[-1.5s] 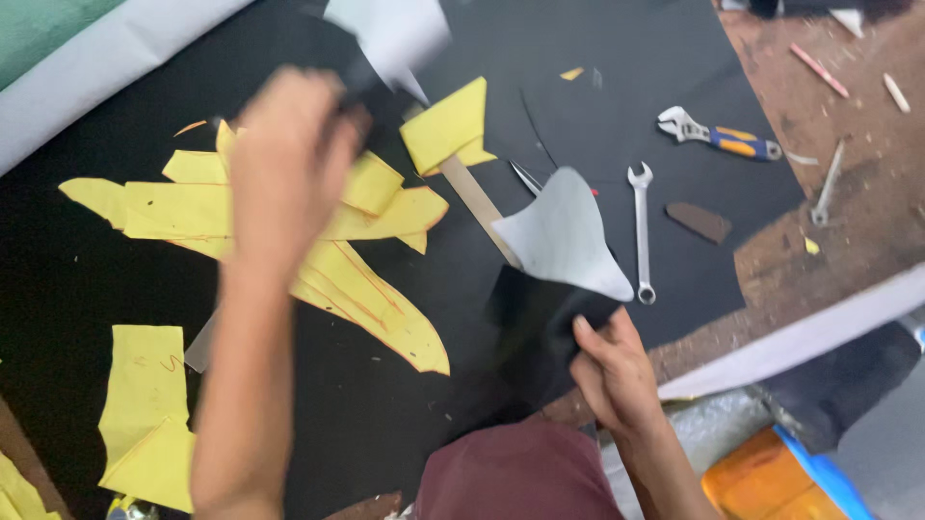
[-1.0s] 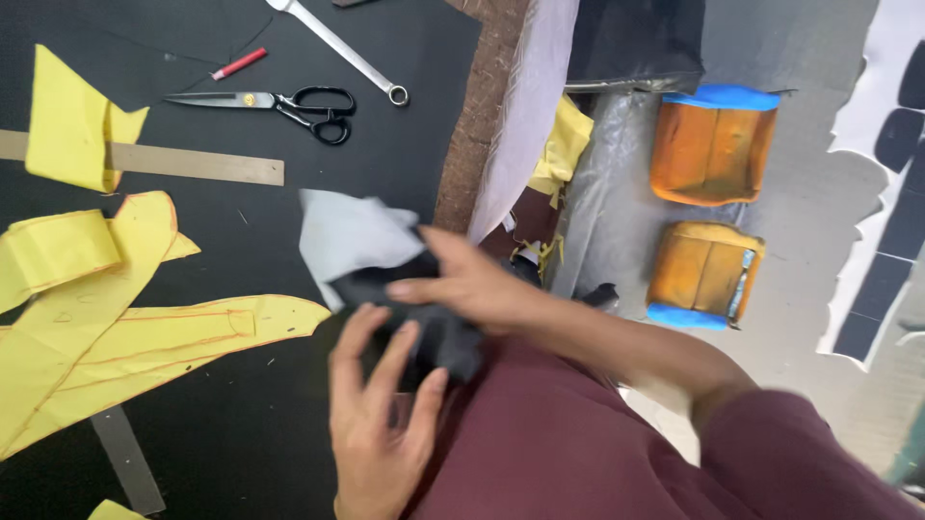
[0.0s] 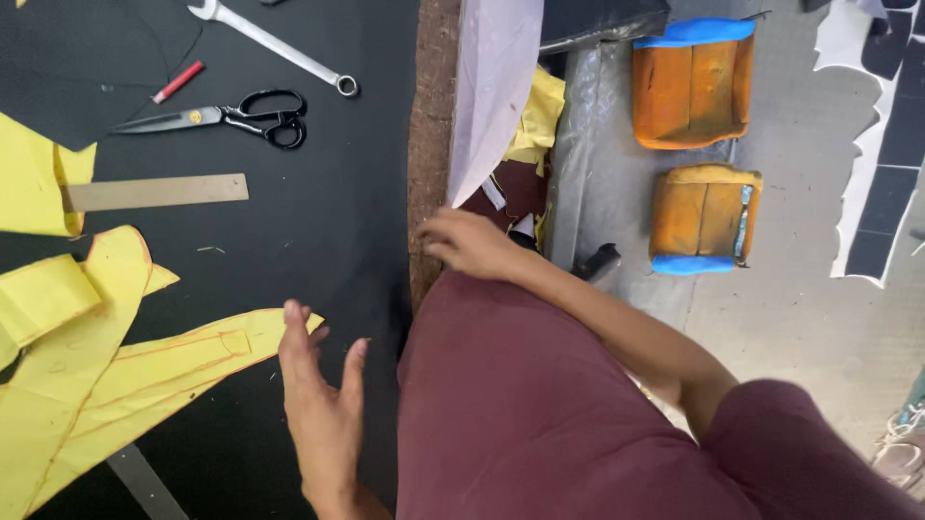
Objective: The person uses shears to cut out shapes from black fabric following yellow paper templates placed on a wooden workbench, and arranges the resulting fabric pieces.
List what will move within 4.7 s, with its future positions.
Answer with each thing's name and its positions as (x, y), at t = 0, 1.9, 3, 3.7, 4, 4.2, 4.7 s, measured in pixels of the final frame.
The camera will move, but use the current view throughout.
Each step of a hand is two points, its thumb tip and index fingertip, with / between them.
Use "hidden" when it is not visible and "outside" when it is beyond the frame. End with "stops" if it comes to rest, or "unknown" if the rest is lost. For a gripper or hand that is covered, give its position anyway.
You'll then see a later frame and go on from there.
black-handled shears: (228, 117) outside (15, 51) stops
left hand: (359, 344)/(278, 302) (297, 410)/(269, 431) (311, 465)/(275, 472) (244, 477)/(210, 482) (243, 470)/(211, 484) (416, 454)/(390, 437) (468, 445)/(458, 424)
right hand: (433, 252)/(423, 233) outside (274, 452)/(237, 468) (350, 465)/(319, 459) (360, 430)/(329, 422) (385, 379)/(362, 365) (467, 373)/(446, 365)

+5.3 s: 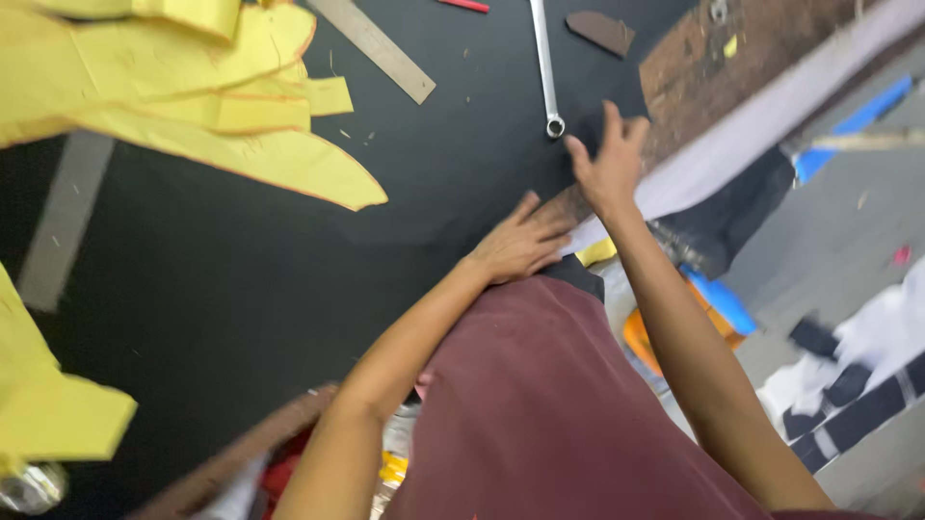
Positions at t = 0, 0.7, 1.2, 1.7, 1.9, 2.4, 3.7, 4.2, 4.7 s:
large silver wrench: (545, 58) (545, 58) (545, 58) (591, 10) (595, 14) (530, 50) (530, 50) (530, 50) (524, 29)
yellow paper template marked S: outside outside outside outside (184, 25) (439, 158) (399, 218) (406, 216) (406, 216)
left hand: (555, 252)/(564, 223) outside outside outside (87, 2)/outside (389, 286)/(383, 244) (400, 241)/(352, 227) (393, 244)/(339, 237) (391, 244)/(338, 237)
right hand: (572, 146)/(605, 109) outside outside outside outside (497, 4)/outside (518, 166)/(496, 130) (544, 73)/(546, 38) (565, 63)/(578, 50)

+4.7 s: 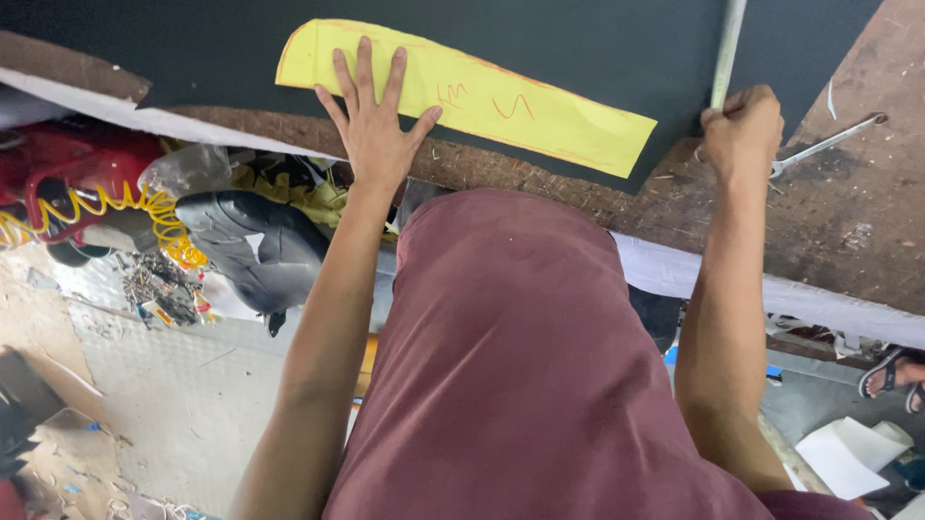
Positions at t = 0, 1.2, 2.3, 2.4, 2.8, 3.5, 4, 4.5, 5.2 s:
large silver wrench: (728, 51) (590, 108) stops
small silver wrench: (827, 143) (829, 120) (377, 85) (374, 82) (442, 89) stops
yellow paper template marked S: (465, 98) (526, 104) stops
left hand: (441, 109)/(399, 49) (314, 83)/(305, 47) (308, 103)/(303, 81) (305, 103)/(302, 82) (269, 88)/(258, 60) outside (301, 52)/(277, 10) outside outside
right hand: (712, 111)/(731, 111) (816, 144)/(836, 149) (387, 93)/(380, 80) (382, 89)/(373, 78) (452, 39)/(443, 25) (514, 7)/outside outside outside outside

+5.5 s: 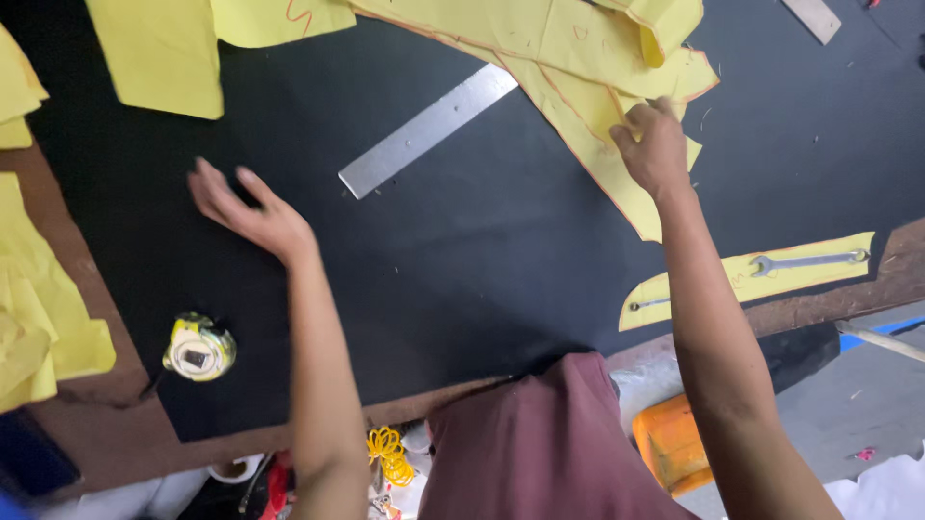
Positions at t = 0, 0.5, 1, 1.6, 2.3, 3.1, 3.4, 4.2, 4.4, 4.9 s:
narrow yellow paper template marked C: (614, 108) (461, 212) (433, 334) (415, 348) (411, 347) (411, 357) (416, 352) (403, 355) (402, 357) (419, 350)
left hand: (246, 171)/(207, 158) (457, 289)/(445, 258) (355, 372)/(350, 350) (303, 380)/(292, 367) (448, 376)/(456, 343) (376, 391)/(378, 362) (324, 398)/(302, 368) (279, 405)/(252, 381) (277, 402)/(249, 379) (351, 372)/(329, 348)
right hand: (610, 131)/(632, 119) (474, 353)/(471, 349) (498, 337)/(514, 302) (511, 350)/(520, 323) (520, 356)/(528, 330) (514, 355)/(518, 334) (518, 355)/(522, 335) (530, 350)/(535, 330) (533, 351)/(538, 331) (494, 348)/(502, 319)

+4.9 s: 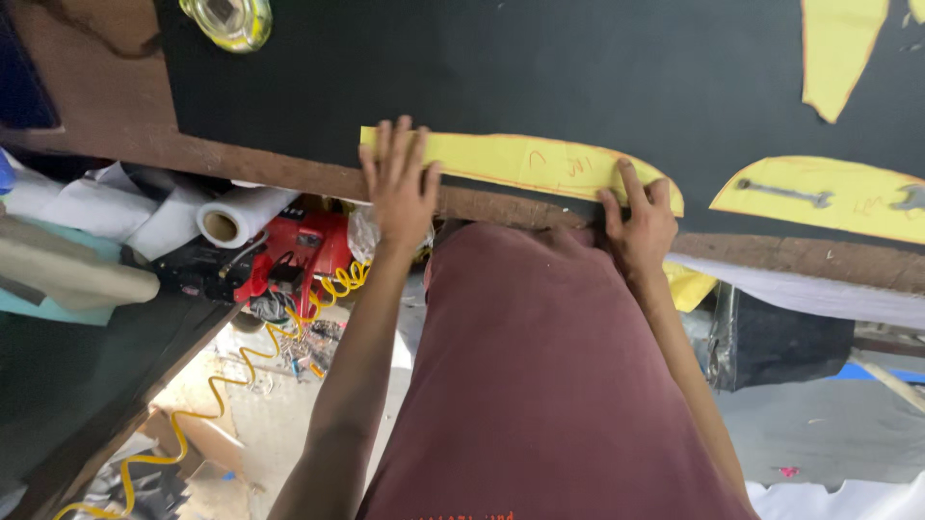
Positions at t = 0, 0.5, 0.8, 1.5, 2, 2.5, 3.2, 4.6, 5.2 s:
narrow yellow paper template marked C: (523, 163) (471, 134) (459, 128) (452, 122) stops
long curved yellow paper template: (838, 51) (838, 51) (838, 51) (838, 51) (838, 51) outside (583, 2) (352, 56) (342, 56)
yellow and chrome tape measure: (228, 17) (228, 17) outside outside outside outside hidden hidden hidden
left hand: (440, 166)/(427, 130) (236, 46)/outside outside outside outside outside outside (182, 61)/(157, 59) (284, 69)/(225, 25)
right hand: (602, 193)/(626, 161) (603, 155)/(618, 128) (605, 149)/(621, 124) (568, 125)/(575, 105) (647, 28)/outside outside (714, 190)/(708, 171) (557, 83)/(571, 73) (541, 91)/(559, 51)

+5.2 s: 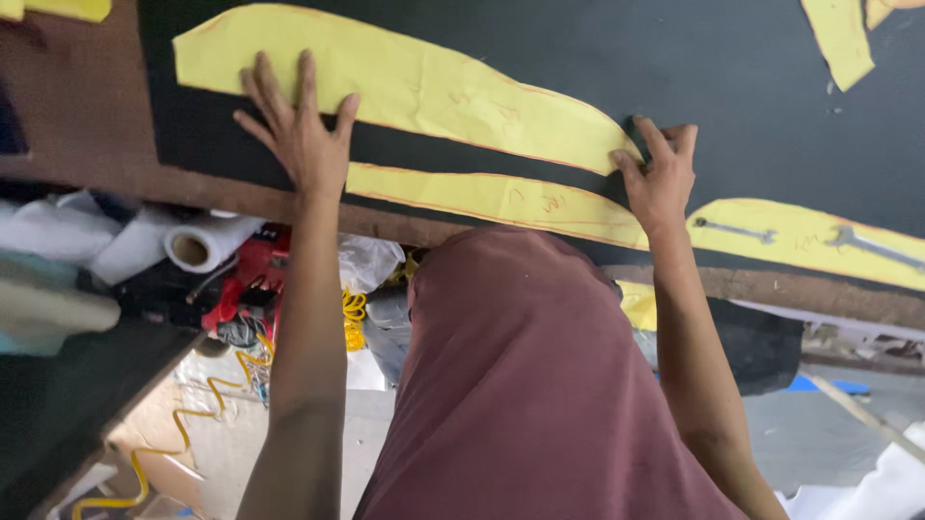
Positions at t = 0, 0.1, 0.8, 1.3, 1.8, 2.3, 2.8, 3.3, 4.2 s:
large silver wrench: (882, 250) (882, 250) (882, 250) (895, 242) (914, 181) outside stops
small silver wrench: (734, 230) (734, 230) (734, 230) (734, 230) (815, 92) (799, 81) stops
yellow paper template marked S: (807, 240) (807, 240) (807, 240) (807, 240) (807, 240) (842, 217) (862, 182) (841, 196) (836, 207)
narrow yellow paper template marked C: (499, 199) (499, 199) (499, 199) (499, 199) (499, 199) (499, 199) (499, 199) (499, 199) (516, 180)
long curved yellow paper template: (405, 84) (401, 77) (412, 42) (398, 33) stops
left hand: (356, 97)/(304, 47) (361, 92)/(303, 41) (575, 103)/(575, 51) (708, 211)/(731, 184) (779, 117)/(780, 104) (779, 205)/(797, 185) (789, 144)/(815, 117) (769, 210)/(778, 167) (625, 228)/(579, 188)
right hand: (618, 152)/(643, 118) (648, 155)/(671, 129) (764, 246)/(771, 237) (875, 258)/(905, 240) outside (872, 244)/(907, 204) (886, 209)/outside outside outside

